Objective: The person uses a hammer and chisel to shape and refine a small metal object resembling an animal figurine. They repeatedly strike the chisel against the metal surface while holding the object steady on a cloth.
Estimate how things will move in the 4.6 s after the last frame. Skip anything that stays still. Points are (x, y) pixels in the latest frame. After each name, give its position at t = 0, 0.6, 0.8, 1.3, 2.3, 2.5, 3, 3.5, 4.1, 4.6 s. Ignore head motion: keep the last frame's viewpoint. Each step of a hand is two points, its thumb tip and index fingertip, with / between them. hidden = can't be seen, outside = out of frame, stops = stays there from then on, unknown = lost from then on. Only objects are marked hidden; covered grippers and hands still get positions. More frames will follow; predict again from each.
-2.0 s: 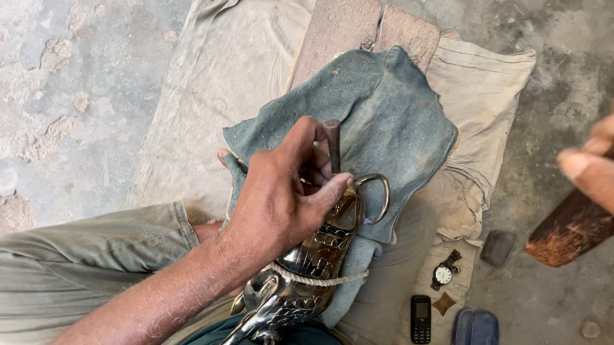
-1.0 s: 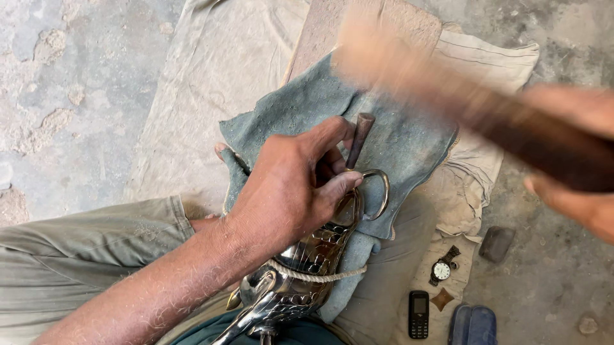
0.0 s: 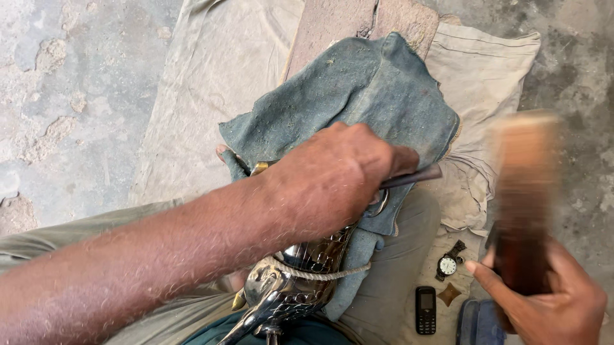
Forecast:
metal chisel: (408, 178) (420, 218) (418, 222) (419, 194) (353, 164) (376, 161) (385, 165) (405, 186) (416, 214) (429, 219)
wooden stick mallet: (523, 220) (513, 282) (491, 279) (515, 304) (483, 169) (503, 173) (514, 172) (502, 229) (490, 274) (508, 306)
left hand: (378, 174)/(417, 159) (408, 193)/(403, 209) (405, 200)/(397, 208) (397, 188)/(426, 185) (355, 189)/(353, 153) (364, 192)/(363, 162) (368, 195)/(381, 155) (378, 190)/(414, 175) (393, 198)/(415, 203) (396, 211)/(396, 213)
right hand: (486, 268)/(513, 230) (410, 280)/(429, 275) (407, 286)/(428, 279) (422, 283)/(441, 282) (528, 193)/(554, 198) (526, 206)/(539, 189) (532, 222)/(551, 211) (488, 269)/(516, 234) (433, 315)/(456, 303) (414, 311)/(420, 310)

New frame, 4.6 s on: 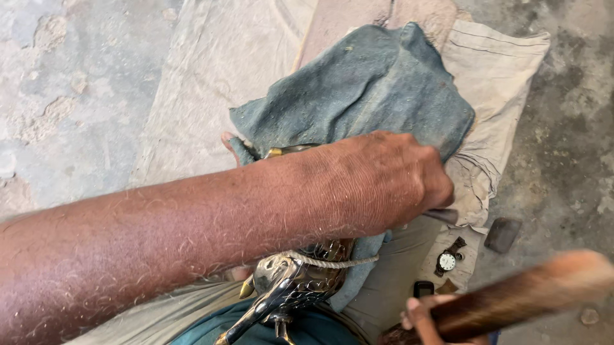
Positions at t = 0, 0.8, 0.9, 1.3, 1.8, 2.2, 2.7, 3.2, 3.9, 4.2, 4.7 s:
metal chisel: (436, 214) (410, 229) (407, 228) (362, 128) (344, 127) (364, 129) (420, 177) (422, 189) (411, 169) (387, 140) (366, 133)
wooden stick mallet: (504, 302) (450, 329) (438, 288) (570, 280) (539, 52) (502, 115) (547, 213) (523, 268) (504, 224) (528, 139) (509, 106)
left hand: (404, 204)/(403, 206) (409, 195)/(429, 219) (398, 200)/(427, 223) (366, 164)/(351, 134) (358, 162)/(332, 139) (366, 164)/(354, 134) (397, 189)/(434, 161) (382, 203)/(429, 182) (384, 181)/(414, 159) (369, 161)/(387, 124) (365, 170)/(369, 125)
right hand: (411, 305)/(417, 304) (415, 295)/(425, 297) (418, 291)/(432, 286) (510, 270)/(560, 240) (520, 119)/(519, 86) (508, 131)/(505, 92) (477, 268)/(503, 241) (469, 291)/(484, 285) (496, 264)/(522, 241) (518, 202)/(532, 182) (531, 156)/(536, 124)

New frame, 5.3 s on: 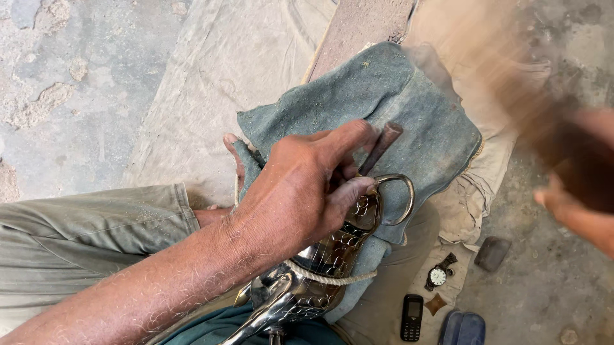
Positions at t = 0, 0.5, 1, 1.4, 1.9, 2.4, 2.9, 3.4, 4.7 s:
metal chisel: (379, 151) (352, 111) (407, 155) (409, 174) (408, 172) (397, 158) (380, 147) (368, 146) (370, 138)
wooden stick mallet: (532, 120) (586, 132) (550, 234) (497, 229) (501, 226) (496, 195) (499, 130) (545, 97) (497, 115)
left hand: (368, 188)/(363, 156) (365, 155)/(353, 128) (381, 180)/(409, 148) (385, 192)/(426, 164) (378, 194)/(417, 171) (370, 187)/(401, 144) (362, 186)/(378, 142) (358, 187)/(364, 144) (372, 180)/(364, 140)
right hand: (521, 190)/(535, 166) (546, 193)/(565, 154) (470, 282)/(502, 217) (469, 274)/(496, 238) (479, 270)/(493, 233) (490, 249)/(504, 209) (497, 203)/(503, 166) (511, 166)/(517, 128) (532, 159)/(523, 105)

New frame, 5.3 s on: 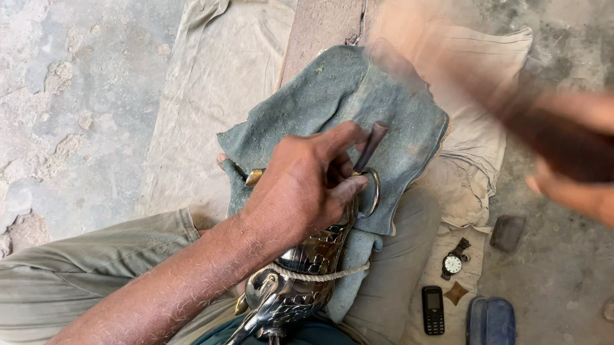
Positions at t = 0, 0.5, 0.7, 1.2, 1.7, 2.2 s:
metal chisel: (368, 149) (385, 170) (385, 168) (403, 195) (410, 225) (428, 166)
wooden stick mallet: (513, 110) (571, 211) (576, 150) (554, 220) (538, 299) (477, 289)
left hand: (365, 185)/(360, 150) (369, 199)/(383, 160) (368, 200)/(384, 158) (378, 208)/(412, 172) (384, 204)/(432, 208) (393, 189)/(435, 154)
right hand: (528, 189)/(510, 134) (526, 213)/(534, 194) (503, 216)/(523, 194) (483, 267)/(498, 247) (444, 308)/(460, 299) (419, 293)/(434, 285)

